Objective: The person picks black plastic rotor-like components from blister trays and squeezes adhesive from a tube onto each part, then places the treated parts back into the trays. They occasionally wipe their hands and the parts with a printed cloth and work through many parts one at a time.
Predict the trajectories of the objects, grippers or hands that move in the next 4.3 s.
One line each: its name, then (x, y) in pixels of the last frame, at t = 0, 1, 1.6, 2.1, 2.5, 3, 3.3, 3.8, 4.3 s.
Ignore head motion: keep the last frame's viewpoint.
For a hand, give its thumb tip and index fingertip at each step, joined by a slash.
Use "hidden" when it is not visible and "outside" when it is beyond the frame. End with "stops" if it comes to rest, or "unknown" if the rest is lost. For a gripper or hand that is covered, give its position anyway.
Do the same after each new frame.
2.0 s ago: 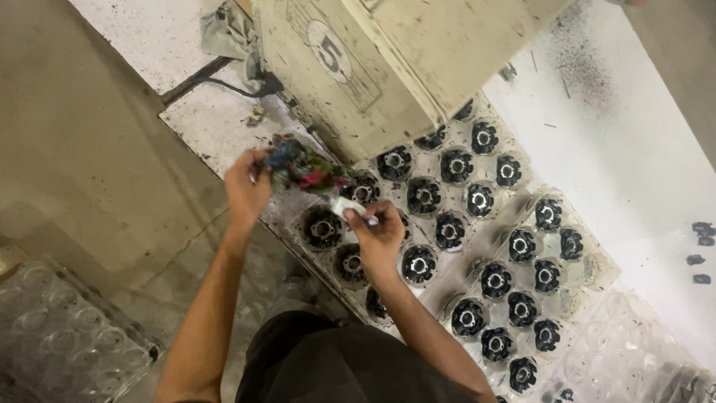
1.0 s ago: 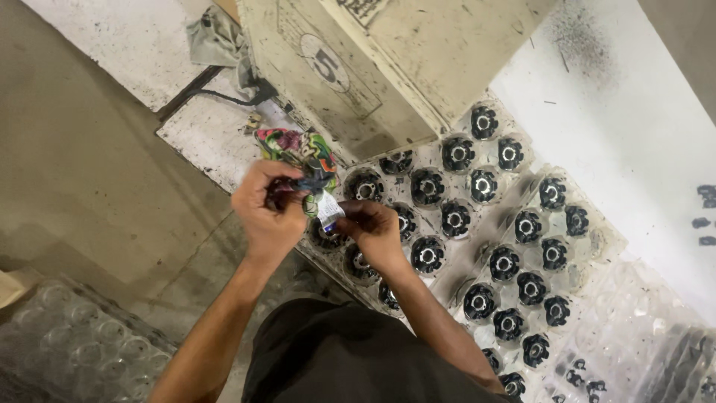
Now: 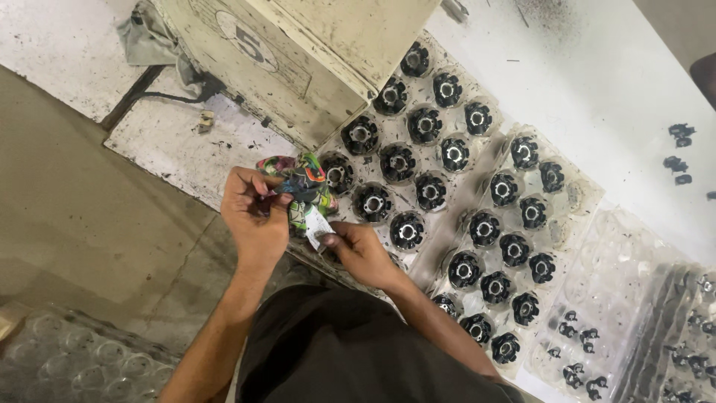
colorful printed cloth: (300, 188) (311, 195) (309, 198) (315, 202) (326, 204) (325, 205) (324, 199) (330, 208) (328, 208)
adhesive tube: (317, 226) (332, 235) (327, 234) (332, 248) (339, 252) (348, 252) (348, 247) (341, 254) (343, 254)
left hand: (286, 193)/(265, 190) (300, 204)/(281, 204) (296, 205)/(280, 209) (303, 212)/(286, 213) (309, 212)/(291, 217) (300, 203)/(277, 217) (304, 208)/(283, 222) (308, 220)/(290, 230) (298, 200)/(273, 221)
right hand: (329, 239)/(324, 241) (340, 233)/(334, 243) (327, 249)/(319, 246) (341, 266)/(325, 260) (349, 270)/(334, 273) (361, 290)/(359, 255) (366, 278)/(375, 248) (356, 269)/(352, 269) (359, 294)/(378, 254)

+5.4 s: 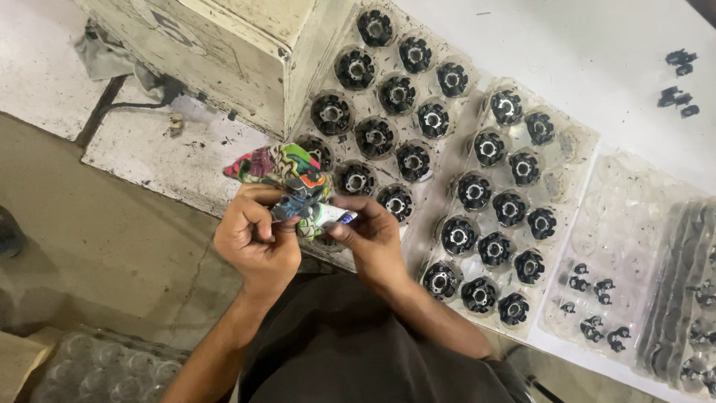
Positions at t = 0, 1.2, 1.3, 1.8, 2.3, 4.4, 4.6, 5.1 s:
colorful printed cloth: (289, 182) (181, 149) (167, 118) hidden hidden hidden hidden hidden
adhesive tube: (332, 216) (381, 215) (400, 222) (580, 166) (565, 117) hidden hidden (560, 219)
clear blister tray of rotors: (509, 208) (509, 208) (509, 208) (509, 208) (498, 207) (416, 186) stops
left hand: (290, 206)/(266, 227) (128, 133)/(151, 124) (121, 107)/(138, 104) (415, 290)/(403, 280) (412, 316)/(398, 309) (276, 266)/(260, 264) (308, 283)/(296, 286) (443, 292)/(426, 272)
right hand: (333, 227)/(335, 204) (385, 233)/(380, 202) (398, 243)/(395, 209) (558, 168)/(566, 161) (559, 121)/(563, 113) unknown

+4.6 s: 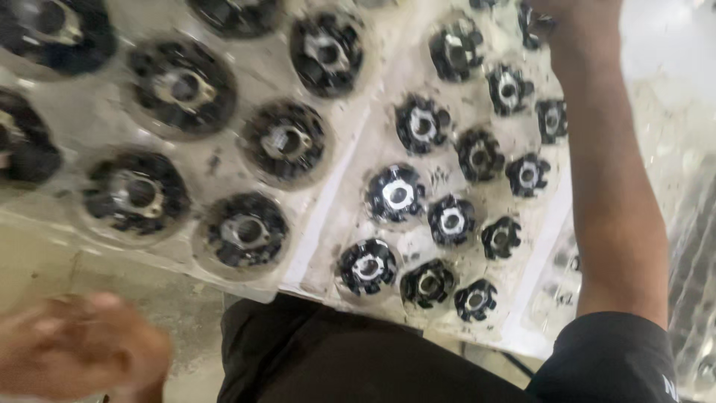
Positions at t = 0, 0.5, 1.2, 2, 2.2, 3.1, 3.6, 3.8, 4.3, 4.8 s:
adhesive tube: hidden (566, 168) (529, 211) (497, 292) (492, 292) (490, 281) (502, 291) (496, 293) (489, 290) (483, 291)
black plastic rotor: (367, 268) (367, 268) (461, 131) (530, 358) (542, 380) (558, 381) (519, 337) (521, 346) (526, 358) (531, 359)
left hand: (125, 285)/(87, 295) (384, 282)/(359, 253) (417, 159)/(428, 80) (475, 304)/(495, 252) (487, 313)/(503, 261) (479, 271)/(497, 233) (414, 220)/(456, 196) (412, 219)/(455, 203) (407, 214)/(446, 203) (396, 206)/(438, 193)
right hand: (530, 39)/(540, 23) (570, 188)/(582, 158) (530, 231)/(546, 204) (487, 294)/(516, 300) (481, 294)/(512, 303) (488, 280)/(509, 303) (494, 285)/(526, 313) (488, 284)/(518, 315) (487, 283)/(508, 311) (478, 291)/(504, 313)

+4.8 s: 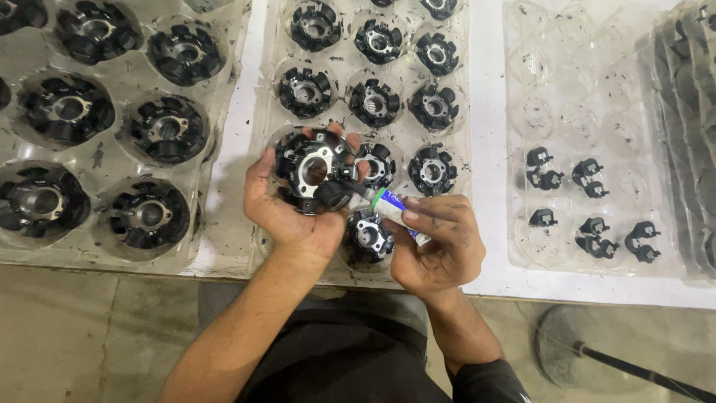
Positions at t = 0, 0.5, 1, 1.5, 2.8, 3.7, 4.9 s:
adhesive tube: (393, 209) (444, 198) (428, 169) (414, 208) (401, 230) (398, 234) (469, 204)
black plastic rotor: (315, 170) (306, 238) (277, 240) stops
black plastic rotor: (302, 156) (302, 156) (310, 167) (286, 166) (318, 188) (327, 194) (297, 154)
left hand: (264, 149)/(308, 130) (299, 212)/(310, 205) (327, 176)/(302, 167) (260, 176)/(283, 108) (267, 168)/(312, 139) (279, 169)/(323, 160) (394, 192)/(370, 171)
right hand: (395, 214)/(416, 219) (449, 206)/(474, 200) (429, 184)/(450, 166) (411, 220)/(438, 212) (399, 232)/(420, 245) (393, 237)/(418, 250) (471, 214)/(497, 206)

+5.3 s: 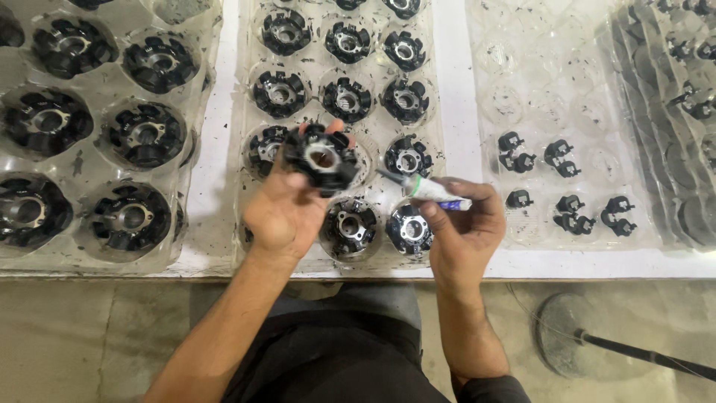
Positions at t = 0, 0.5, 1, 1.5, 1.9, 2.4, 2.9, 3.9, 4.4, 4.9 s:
adhesive tube: (430, 191) (396, 237) (390, 239) (405, 227) (393, 230) (386, 223) (473, 205) (437, 188) (399, 196) (384, 207)
black plastic rotor: (322, 159) (340, 191) (341, 191) (324, 183) (326, 193) (319, 188) (357, 162) (354, 156) stops
black plastic rotor: (350, 226) (350, 226) (350, 226) (350, 226) (350, 226) (350, 226) (350, 226) (340, 196) (336, 154) (337, 163)
left hand: (296, 182)/(316, 130) (319, 183)/(347, 162) (323, 186)/(348, 165) (276, 166)/(312, 145) (285, 174)/(320, 163) (272, 162)/(313, 152) (354, 146)/(361, 140) (337, 211)/(323, 171) (302, 131)/(340, 103) (317, 152)/(345, 123)
right hand: (428, 207)/(453, 193) (392, 243)/(415, 250) (393, 245)/(408, 256) (396, 226)/(425, 237) (396, 232)/(413, 245) (389, 231)/(409, 237) (474, 218)/(509, 220) (435, 205)/(462, 190) (394, 202)/(422, 207) (393, 215)/(403, 221)

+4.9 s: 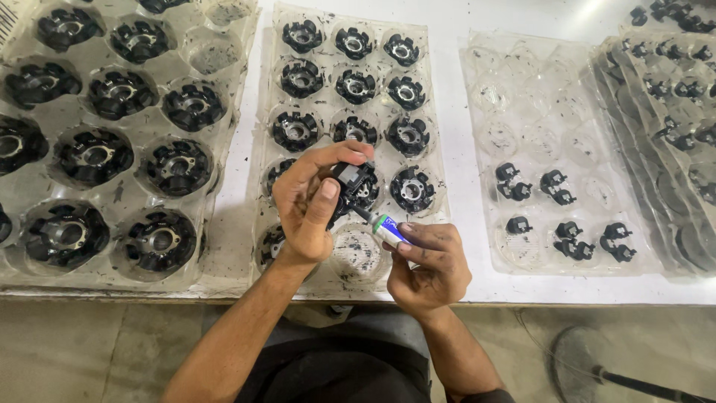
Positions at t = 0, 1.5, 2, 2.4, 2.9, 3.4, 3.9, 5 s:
adhesive tube: (390, 233) (397, 237) (397, 242) (460, 241) (505, 246) (486, 232) (435, 209) (417, 272)
black plastic rotor: (351, 190) (339, 199) (345, 199) (367, 242) (369, 253) stops
black plastic rotor: (418, 247) (418, 247) (418, 247) (418, 247) (418, 247) (420, 233) (349, 180) (373, 223)
left hand: (332, 182)/(355, 158) (292, 184)/(326, 173) (290, 184)/(330, 175) (350, 220)/(356, 222) (420, 277)/(404, 257) (429, 265)/(406, 234) (328, 187)/(343, 146) (350, 218)/(379, 199)
right hand: (398, 241)/(408, 245) (401, 241)/(414, 252) (404, 246)/(413, 251) (452, 245)/(483, 251) (504, 255)/(532, 258) (491, 242)/(510, 232) (445, 225)/(461, 208) (426, 284)/(433, 290)

